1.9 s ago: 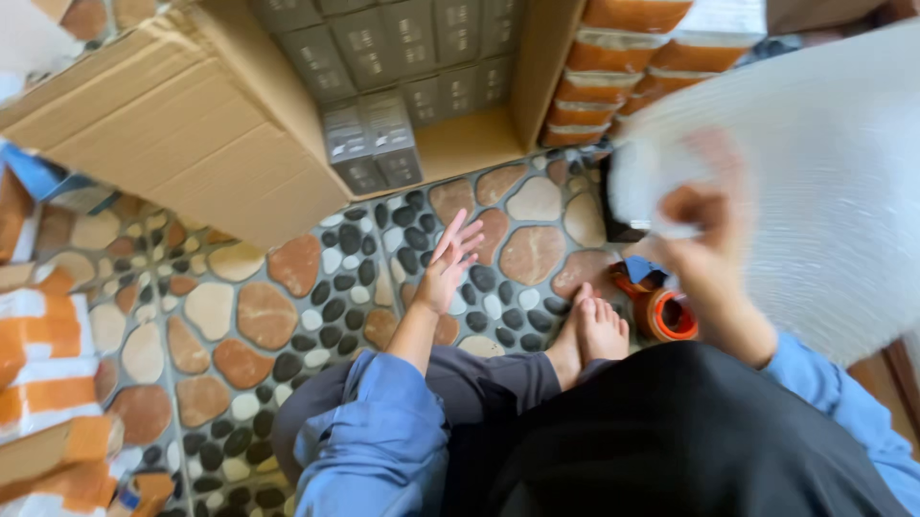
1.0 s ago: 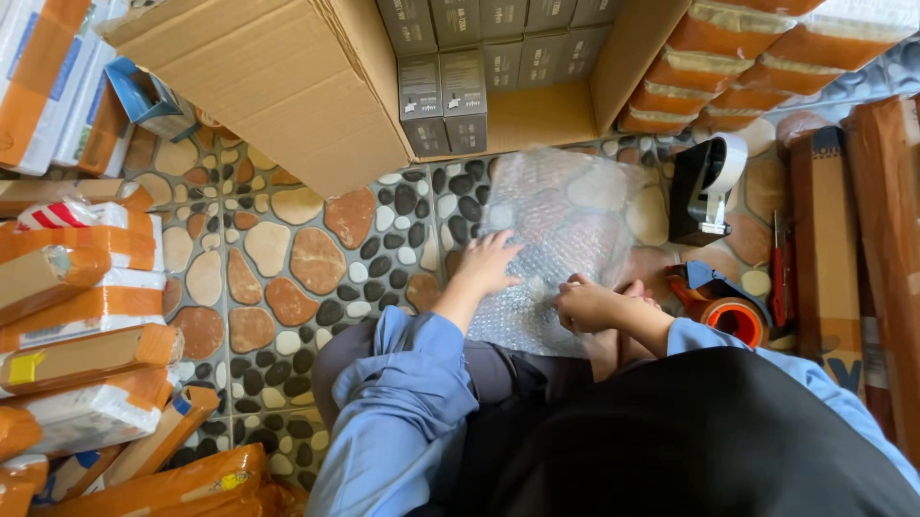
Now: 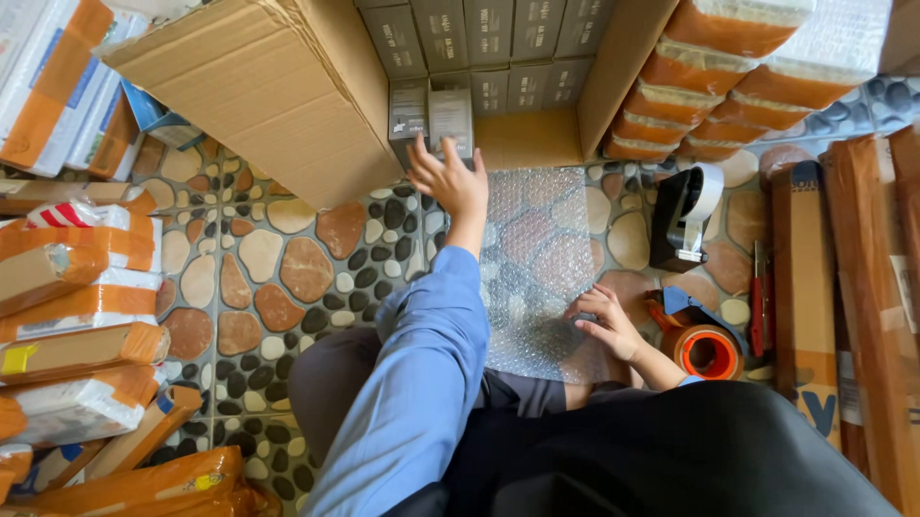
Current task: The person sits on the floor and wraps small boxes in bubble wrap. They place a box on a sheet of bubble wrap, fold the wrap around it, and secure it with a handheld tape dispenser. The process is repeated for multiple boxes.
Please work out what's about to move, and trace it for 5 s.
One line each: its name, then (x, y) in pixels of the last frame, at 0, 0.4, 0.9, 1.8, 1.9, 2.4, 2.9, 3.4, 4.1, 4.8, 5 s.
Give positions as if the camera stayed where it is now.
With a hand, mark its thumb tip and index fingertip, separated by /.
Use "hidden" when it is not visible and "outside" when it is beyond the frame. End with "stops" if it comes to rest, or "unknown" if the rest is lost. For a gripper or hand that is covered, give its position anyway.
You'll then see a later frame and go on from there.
bubble wrap sheet: (535, 270) (535, 270) (535, 270) (535, 270) (535, 270) (535, 270) (516, 263) (511, 274) (536, 269) (550, 263) (546, 257)
small white and grey product box: (451, 121) (507, 154) (531, 221) (514, 216) (512, 217) (515, 221) (509, 245) stops
left hand: (476, 155)/(452, 144) (482, 166)/(456, 166) (494, 235)/(483, 201) (505, 254)/(482, 215) (507, 256)/(481, 215) (495, 258)/(466, 215) (512, 383)/(507, 351) (522, 346)/(515, 348) (509, 235)/(508, 238) (521, 235)/(521, 230) (521, 227)/(520, 228)
right hand: (572, 325)/(569, 323) (576, 288)/(583, 250) (538, 239)/(575, 197) (525, 247)/(552, 218) (524, 247)/(548, 221) (528, 247)/(575, 209) (520, 395)/(519, 344) (556, 353)/(559, 347) (532, 242)/(535, 240) (511, 258)/(522, 250) (509, 255)/(520, 244)

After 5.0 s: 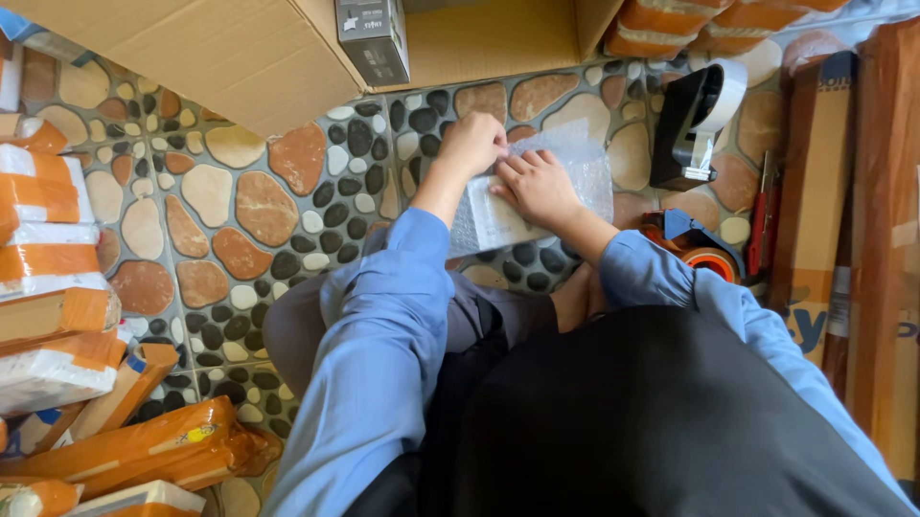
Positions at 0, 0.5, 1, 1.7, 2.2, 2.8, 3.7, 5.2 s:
bubble wrap sheet: (535, 190) (542, 202) (527, 217) (529, 210) (531, 209) (532, 212) (548, 209) (557, 205)
small white and grey product box: (517, 205) (541, 214) (532, 243) (519, 237) (532, 241) (515, 251) (518, 255) (543, 253)
left hand: (504, 152)/(503, 153) (524, 188)/(514, 187) (517, 242)/(528, 205) (523, 227)/(536, 217) (519, 226)/(537, 220) (515, 232)/(518, 241) (450, 211)/(433, 198) (553, 210)/(539, 198)
right hand: (492, 188)/(505, 175) (518, 224)/(508, 206) (532, 213)/(529, 172) (711, 155)/(712, 157) (679, 191)/(677, 198) (519, 219)/(535, 235) (485, 268)/(479, 193) (578, 203)/(578, 204)

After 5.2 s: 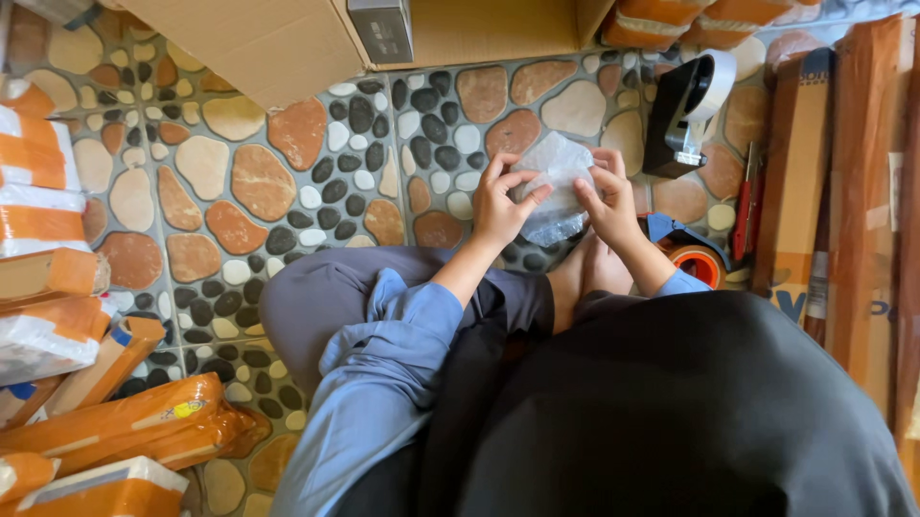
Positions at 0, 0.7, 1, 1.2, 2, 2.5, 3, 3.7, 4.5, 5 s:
left hand: (551, 188)/(538, 177) (547, 184)/(545, 165) (543, 184)/(544, 181) (540, 191)/(537, 196) (565, 207)/(563, 188) (567, 211)/(563, 197) (563, 215)/(561, 199) (564, 216)/(556, 208) (560, 207)/(566, 200) (568, 217)/(570, 204)
right hand: (575, 181)/(574, 183) (570, 181)/(572, 150) (569, 183)/(573, 167) (574, 185)/(572, 173) (571, 182)/(563, 165) (574, 186)/(565, 181) (576, 187)/(565, 181) (575, 186)/(566, 180) (668, 151)/(663, 125) (696, 138)/(701, 139)

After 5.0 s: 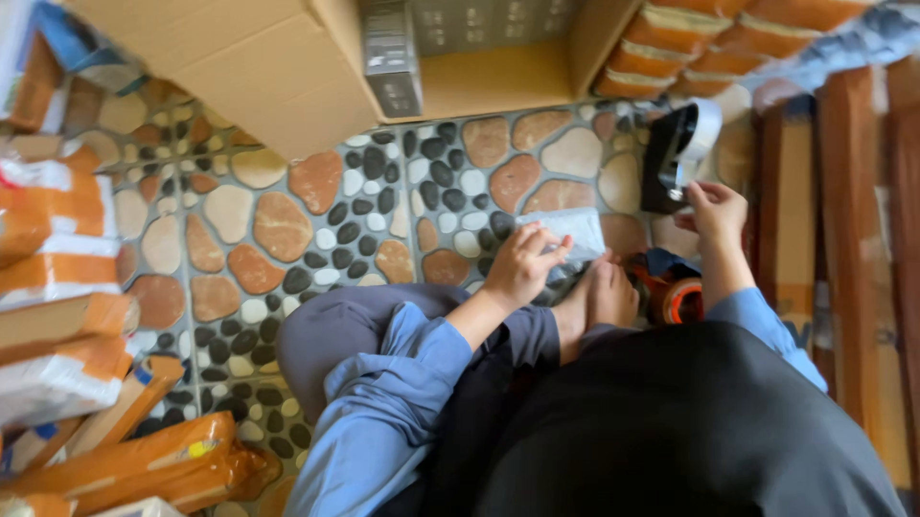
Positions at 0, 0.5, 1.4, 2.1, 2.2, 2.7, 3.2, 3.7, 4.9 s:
bubble wrap sheet: (561, 237) (561, 240) (564, 238) (568, 237) (569, 236) (564, 239) (569, 209) (564, 209) (555, 209)
small white and grey product box: (561, 237) (561, 240) (564, 238) (568, 237) (569, 236) (564, 239) (568, 215) (561, 213) (555, 216)
left hand: (569, 259)/(570, 247) (569, 258)/(573, 243) (568, 256)/(561, 254) (576, 257)/(575, 243) (574, 256)/(575, 242) (539, 225)/(520, 209) (561, 264)/(513, 195) (554, 245)/(504, 212) (549, 217)/(541, 213)
right hand: (688, 183)/(693, 184) (673, 210)/(674, 220) (570, 250)/(599, 257) (580, 257)/(606, 273) (581, 262)/(605, 278) (622, 273)/(618, 266) (603, 263)/(597, 207) (646, 208)/(658, 180) (569, 203)/(598, 192)

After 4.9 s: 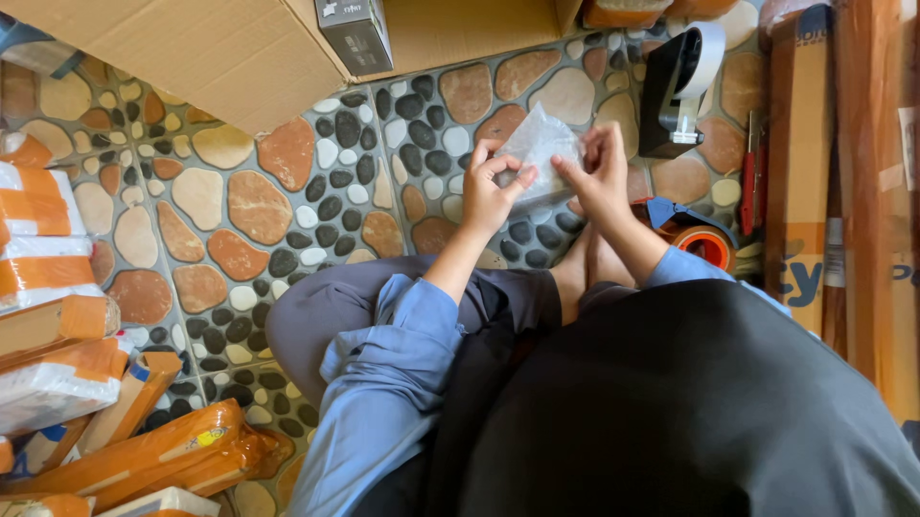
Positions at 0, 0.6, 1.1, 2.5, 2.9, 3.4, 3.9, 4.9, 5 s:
bubble wrap sheet: (540, 161) (540, 180) (538, 171) (538, 178) (539, 175) (528, 172) (547, 190) (499, 178) (490, 171)
small white and grey product box: (540, 169) (540, 183) (538, 173) (538, 178) (539, 175) (528, 172) (547, 190) (499, 178) (490, 171)
orange and blue handheld tape dispenser: (690, 238) (690, 238) (690, 238) (690, 238) (690, 238) (690, 238) (670, 243) (553, 182) (540, 181)
left hand: (535, 171)/(525, 167) (533, 178)/(538, 168) (548, 195)/(548, 153) (552, 194)/(556, 183) (554, 197)/(539, 202) (536, 189)/(525, 172) (544, 205)/(542, 152) (513, 217)/(523, 136) (509, 215)/(513, 137)
right hand: (555, 154)/(586, 138) (552, 163)/(543, 142) (560, 170)/(549, 166) (626, 163)/(627, 168) (544, 170)/(577, 184) (613, 205)/(615, 188) (706, 250)/(711, 229) (573, 237)/(548, 173) (562, 235)/(538, 172)

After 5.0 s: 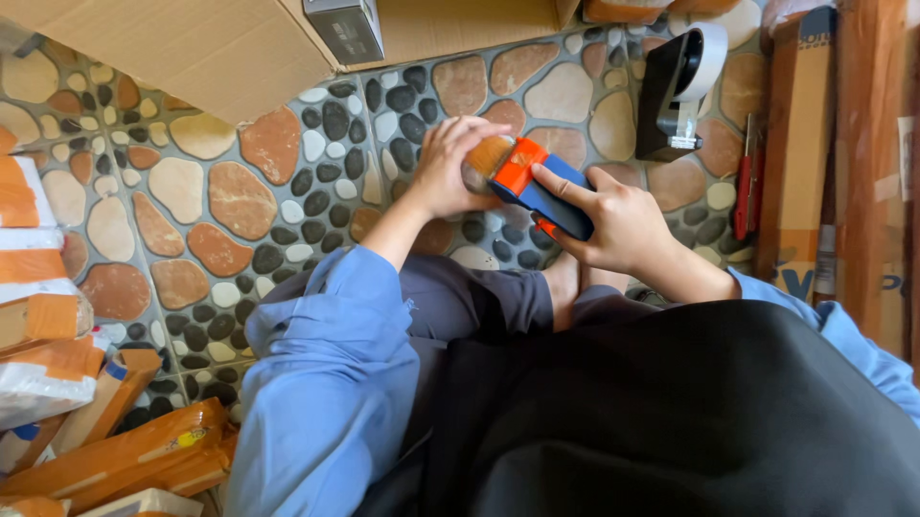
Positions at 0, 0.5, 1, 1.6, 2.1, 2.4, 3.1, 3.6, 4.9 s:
bubble wrap sheet: (486, 167) (450, 150) (459, 154) (454, 161) (433, 147) (449, 153) (444, 142) (522, 144) outside
small white and grey product box: (486, 167) (450, 150) (459, 154) (454, 161) (433, 147) (449, 153) (444, 142) (522, 147) outside
orange and blue handheld tape dispenser: (545, 190) (519, 199) (513, 205) (510, 200) (501, 195) (530, 205) (600, 177) (669, 218) (669, 218)
left hand: (504, 212)/(511, 131) (502, 220)/(530, 133) (440, 173)/(448, 108) (441, 183)/(453, 124) (485, 203)/(507, 148) (441, 171)/(446, 118) (417, 144)/(407, 91) (453, 129)/(481, 120) (473, 153)/(489, 102)
right hand: (559, 236)/(536, 170) (560, 236)/(531, 175) (558, 242)/(528, 181) (554, 239)/(524, 179) (546, 234)/(521, 170) (554, 242)/(540, 179) (627, 204)/(602, 141) (692, 185)/(694, 158) outside

